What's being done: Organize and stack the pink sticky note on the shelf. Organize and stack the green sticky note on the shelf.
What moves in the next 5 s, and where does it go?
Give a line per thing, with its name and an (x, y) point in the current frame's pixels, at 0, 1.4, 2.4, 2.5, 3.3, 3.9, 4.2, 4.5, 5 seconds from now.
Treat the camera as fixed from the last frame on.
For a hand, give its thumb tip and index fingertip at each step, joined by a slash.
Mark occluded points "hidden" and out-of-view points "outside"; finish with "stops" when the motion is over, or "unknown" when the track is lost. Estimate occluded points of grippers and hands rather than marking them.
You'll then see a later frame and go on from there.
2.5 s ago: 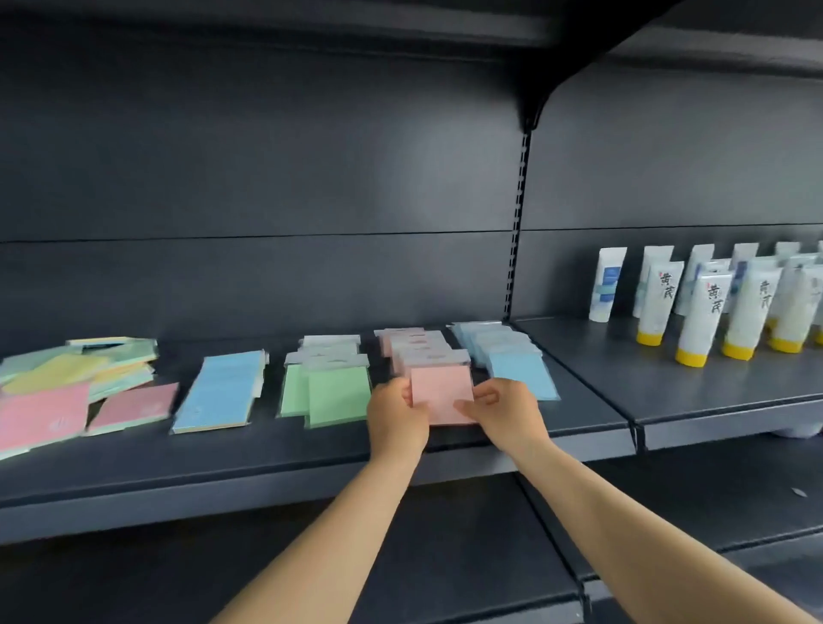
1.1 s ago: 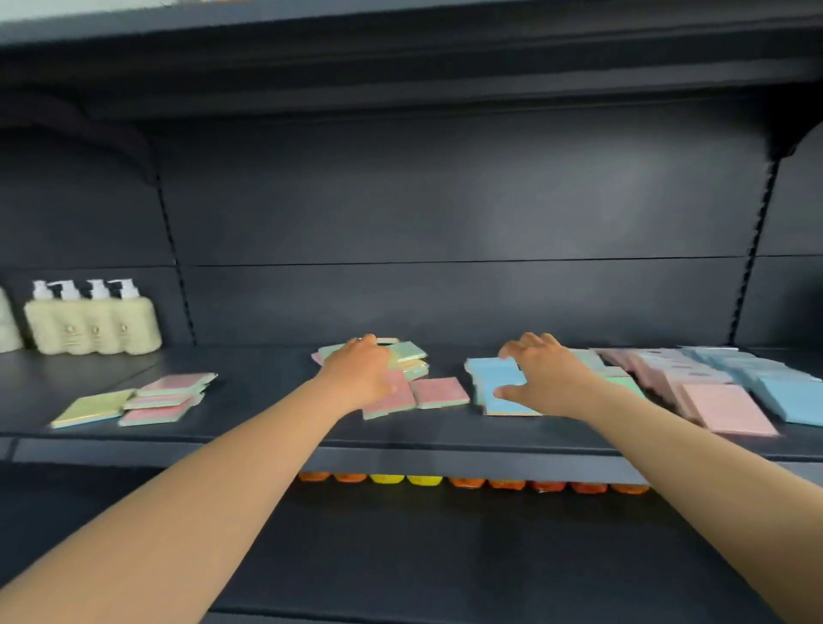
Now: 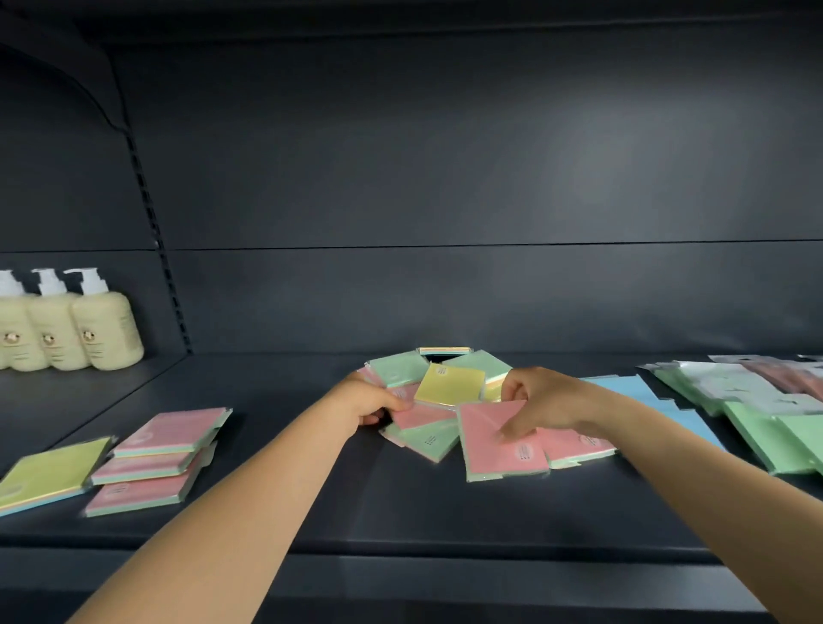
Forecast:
pink sticky note pad: (502, 440) (286, 446) (236, 403) (236, 403) hidden hidden hidden hidden hidden
pink sticky note pad: (417, 408) (129, 359) (239, 377) (242, 384) stops
yellow sticky note pad: (450, 385) (450, 385) (450, 385) (450, 385) (460, 399) (466, 402) (477, 391) (445, 372) (190, 406)
green sticky note pad: (428, 439) (428, 439) (428, 439) (428, 439) (428, 439) (439, 440) (417, 417) (346, 386) (60, 372)
left hand: (413, 407)/(400, 393) (116, 379)/(110, 372) (214, 380)/(218, 379) (219, 383)/(217, 386) (387, 408)/(363, 412) (451, 456)/(421, 424) (409, 431)/(408, 403) (337, 390)/(335, 375) (43, 366)/(50, 354)
right hand: (497, 442)/(503, 409) (287, 436)/(291, 426) (274, 394)/(273, 390) (286, 395)/(289, 385) (458, 406)/(496, 378) (472, 408)/(500, 394) (482, 399)/(485, 385) (451, 362)/(452, 358) (200, 392)/(219, 382)

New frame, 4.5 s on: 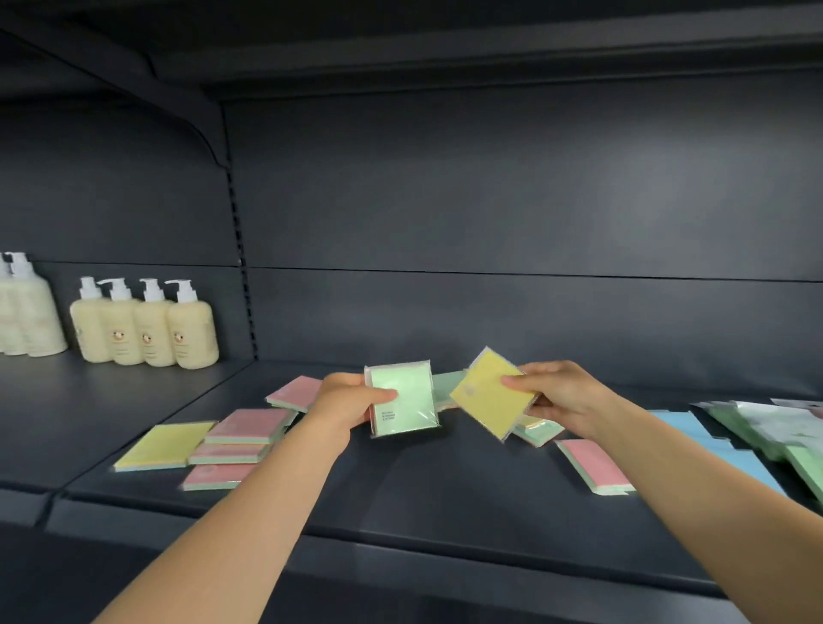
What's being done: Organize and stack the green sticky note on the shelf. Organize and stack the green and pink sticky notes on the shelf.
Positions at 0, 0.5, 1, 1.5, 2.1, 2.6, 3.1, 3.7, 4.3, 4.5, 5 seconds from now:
yellow sticky note pad: (494, 392) (269, 404) (172, 432) (172, 439) stops
green sticky note pad: (401, 398) (166, 366) (83, 367) (193, 366) (475, 436) (603, 496) (525, 498) (529, 506) stops
pink sticky note pad: (597, 466) (597, 466) (597, 466) (597, 466) (597, 466) (597, 466) (597, 466) (597, 466) (607, 471) (612, 469) (606, 439)
left hand: (393, 400)/(391, 387) (157, 360)/(161, 350) (78, 361)/(83, 349) (202, 361)/(210, 354) (466, 424)/(471, 407) (576, 479)/(570, 463) (509, 480)/(486, 488) (522, 420)/(502, 416) (533, 401)/(496, 388) (534, 404)/(495, 386) (528, 416)/(519, 397)
right hand: (499, 383)/(500, 380) (279, 392)/(291, 385) (178, 418)/(214, 410) (220, 370)/(228, 369) (501, 439)/(513, 436) (628, 499)/(638, 495) (546, 498)/(564, 511) (607, 481)/(601, 450) (604, 475)/(584, 431) (604, 475)/(590, 437) (610, 440)/(581, 396)

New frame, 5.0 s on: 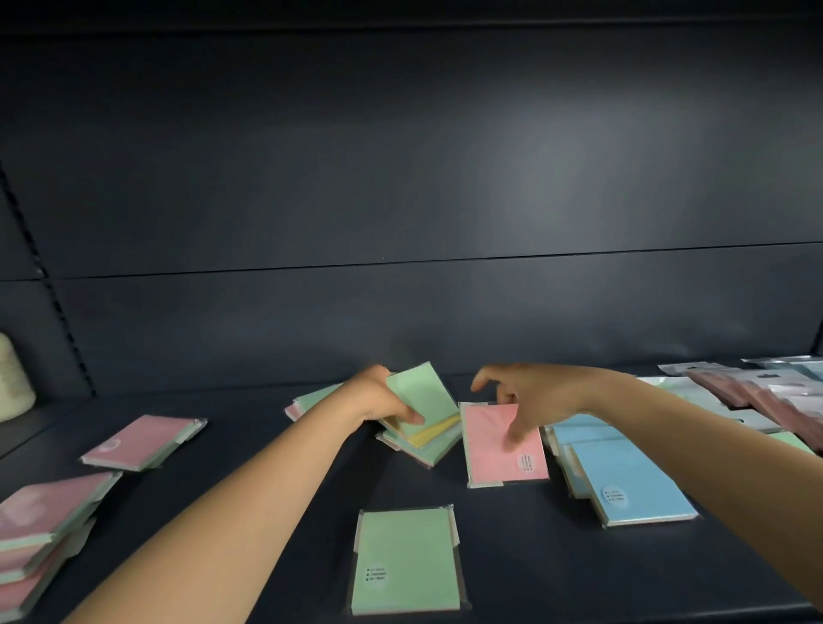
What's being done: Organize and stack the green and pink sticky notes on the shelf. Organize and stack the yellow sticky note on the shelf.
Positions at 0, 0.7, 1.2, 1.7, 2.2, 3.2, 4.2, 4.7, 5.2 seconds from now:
green sticky note pad: (422, 395) (314, 382) outside outside (118, 497) (414, 520) stops
pink sticky note pad: (504, 444) (444, 403) (97, 455) (34, 511) (24, 513) stops
yellow sticky note pad: (432, 431) (432, 431) (432, 431) (432, 431) (432, 431) (416, 420) (437, 402) (415, 370) (36, 432)
yellow sticky note pad: (386, 381) (386, 381) (386, 381) (386, 381) (386, 381) (386, 381) (395, 382) (350, 361) (35, 390)
left hand: (422, 429)/(413, 406) (293, 390)/(297, 375) outside outside (76, 504)/(80, 493) (368, 409)/(351, 425) (385, 387)/(370, 374) (337, 358)/(335, 349) (2, 388)/outside
right hand: (505, 450)/(476, 399) (434, 388)/(437, 387) (92, 441)/(93, 439) (40, 506)/(43, 509) (128, 482)/(144, 466) (429, 431)/(457, 424) (448, 412)/(448, 386) (437, 357)/(438, 347) (159, 390)/(161, 379)

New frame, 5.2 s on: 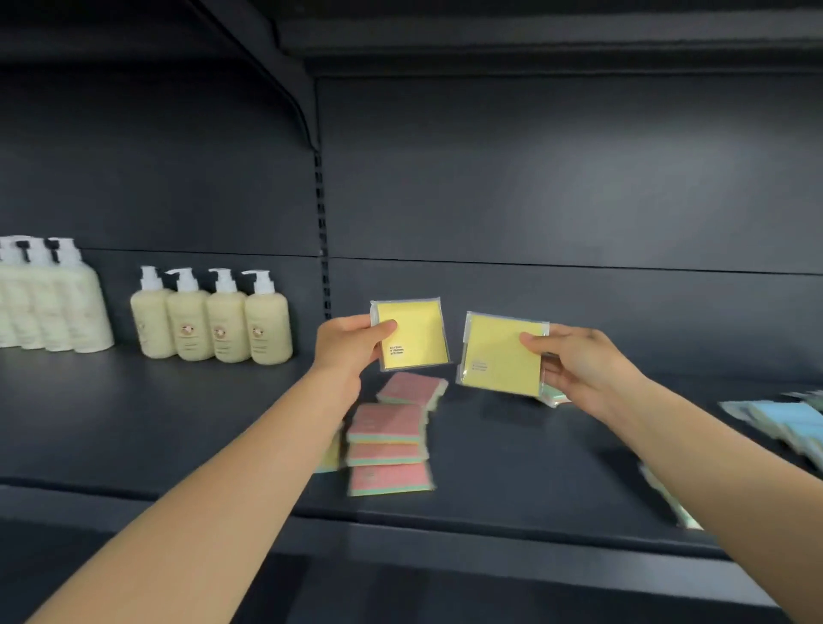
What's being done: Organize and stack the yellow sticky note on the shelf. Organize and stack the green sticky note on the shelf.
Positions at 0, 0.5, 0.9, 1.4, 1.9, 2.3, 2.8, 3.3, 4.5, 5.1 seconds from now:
yellow sticky note pad: (503, 354) (257, 415) (223, 441) (223, 441) hidden hidden hidden hidden hidden hidden
yellow sticky note pad: (410, 333) (228, 344) (260, 372) (308, 414) (297, 419) stops
green sticky note pad: (553, 396) (553, 396) (553, 396) (553, 396) (553, 396) (553, 396) (665, 404) (674, 414) (746, 490) (746, 490)
green sticky note pad: (562, 381) (562, 381) (562, 381) (562, 381) (562, 381) (562, 381) (562, 384) (561, 386) (717, 437) (715, 458)
left hand: (393, 329)/(390, 320) (197, 340)/(202, 331) (230, 364)/(234, 358) (280, 405)/(272, 417) (358, 389)/(337, 392) (515, 396)/(501, 360) (581, 394)/(548, 381) (563, 382)/(557, 371) (706, 420)/(700, 414) (591, 398)/(565, 391)
right hand: (518, 342)/(514, 335) (303, 396)/(324, 394) (322, 394)/(326, 381) (314, 406)/(322, 404) (421, 426)/(439, 401) (642, 454)/(647, 406) (653, 417)/(656, 379) (659, 425)/(656, 413) (742, 418)/(723, 423) (689, 408)/(692, 407)

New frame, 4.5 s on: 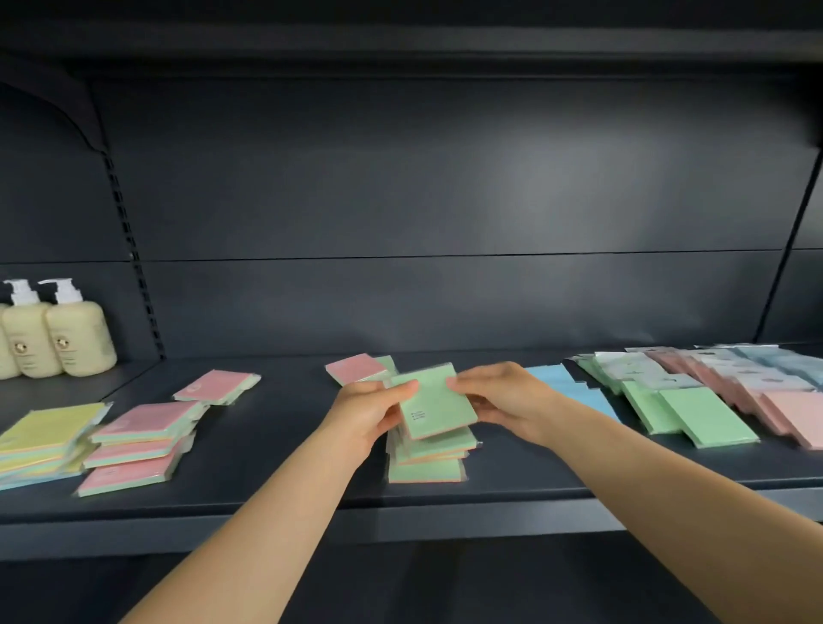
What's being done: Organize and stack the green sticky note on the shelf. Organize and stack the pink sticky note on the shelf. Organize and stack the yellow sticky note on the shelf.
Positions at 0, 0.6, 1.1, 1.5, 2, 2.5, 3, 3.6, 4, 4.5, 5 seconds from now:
yellow sticky note pad: (49, 428) (49, 428) (49, 428) (49, 428) (49, 428) (49, 428) (49, 428) (49, 428) (49, 428) (61, 430) (14, 400)
green sticky note pad: (432, 401) (440, 419) stops
pink sticky note pad: (355, 369) (355, 369) (358, 373) (344, 364) (342, 355) (327, 354) (280, 349) (158, 385) (185, 415) (176, 410) (176, 410)
green sticky note pad: (385, 367) (385, 367) (385, 367) (375, 370) (400, 357) (435, 381) (416, 390) stops
left hand: (417, 388)/(417, 383) (364, 378)/(350, 374) (368, 379)/(356, 371) (337, 359)/(340, 351) (333, 347)/(335, 342) (318, 351)/(319, 344) (262, 361)/(261, 352) (100, 400)/(97, 410) (77, 397)/(82, 390) (20, 444)/(58, 403) outside
right hand: (445, 383)/(442, 389) (441, 379)/(450, 378) (387, 378)/(390, 352) (381, 380)/(380, 364) (414, 358)/(413, 345) (446, 373)/(443, 368) (297, 348)/(295, 341) (157, 378)/(164, 372) (175, 406)/(192, 409) (75, 394)/(107, 369) (19, 450)/(89, 401)

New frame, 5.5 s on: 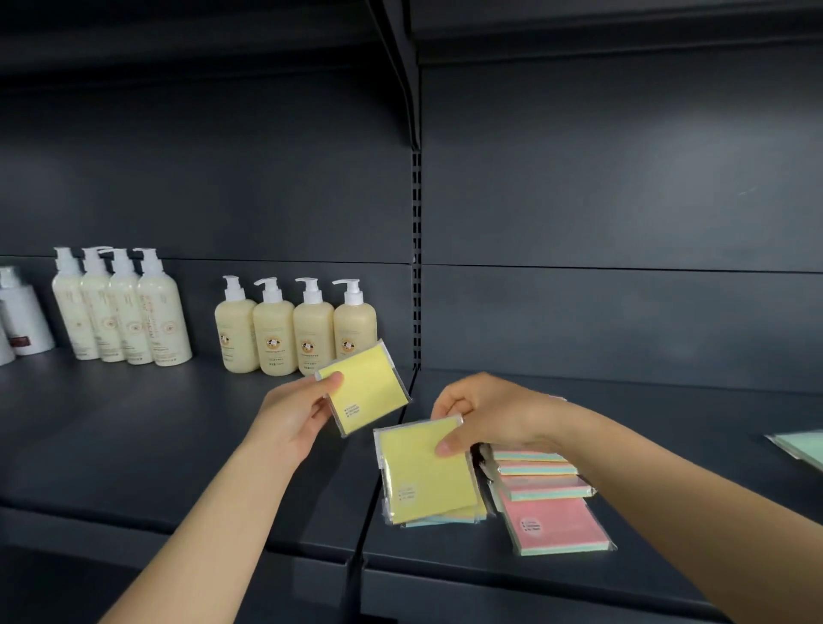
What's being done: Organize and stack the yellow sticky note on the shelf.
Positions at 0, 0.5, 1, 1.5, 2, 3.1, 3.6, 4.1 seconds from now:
yellow sticky note pad: hidden (435, 481) (435, 481) (435, 481) (435, 481) (435, 481) (420, 484) (345, 440)
yellow sticky note pad: (426, 468) (452, 358) (452, 348) (445, 355) (446, 355) (432, 361) stops
yellow sticky note pad: (364, 387) (417, 351) (447, 354) (445, 356) (446, 355) hidden hidden hidden
yellow sticky note pad: hidden hidden hidden hidden hidden (418, 560) (418, 560) (403, 516)
left hand: (340, 379)/(339, 371) (420, 330)/(428, 327) (440, 352)/(439, 332) (430, 358)/(433, 338) (431, 356)/(431, 341) (430, 450)/(428, 395) (410, 504)/(405, 468) (328, 426)/(335, 422)
right hand: (436, 456)/(432, 427) (462, 353)/(473, 342) (459, 341)/(476, 330) (464, 354)/(460, 345) (463, 354)/(465, 348) (495, 442)/(510, 381) (488, 507)/(489, 447) (440, 510)/(476, 473)

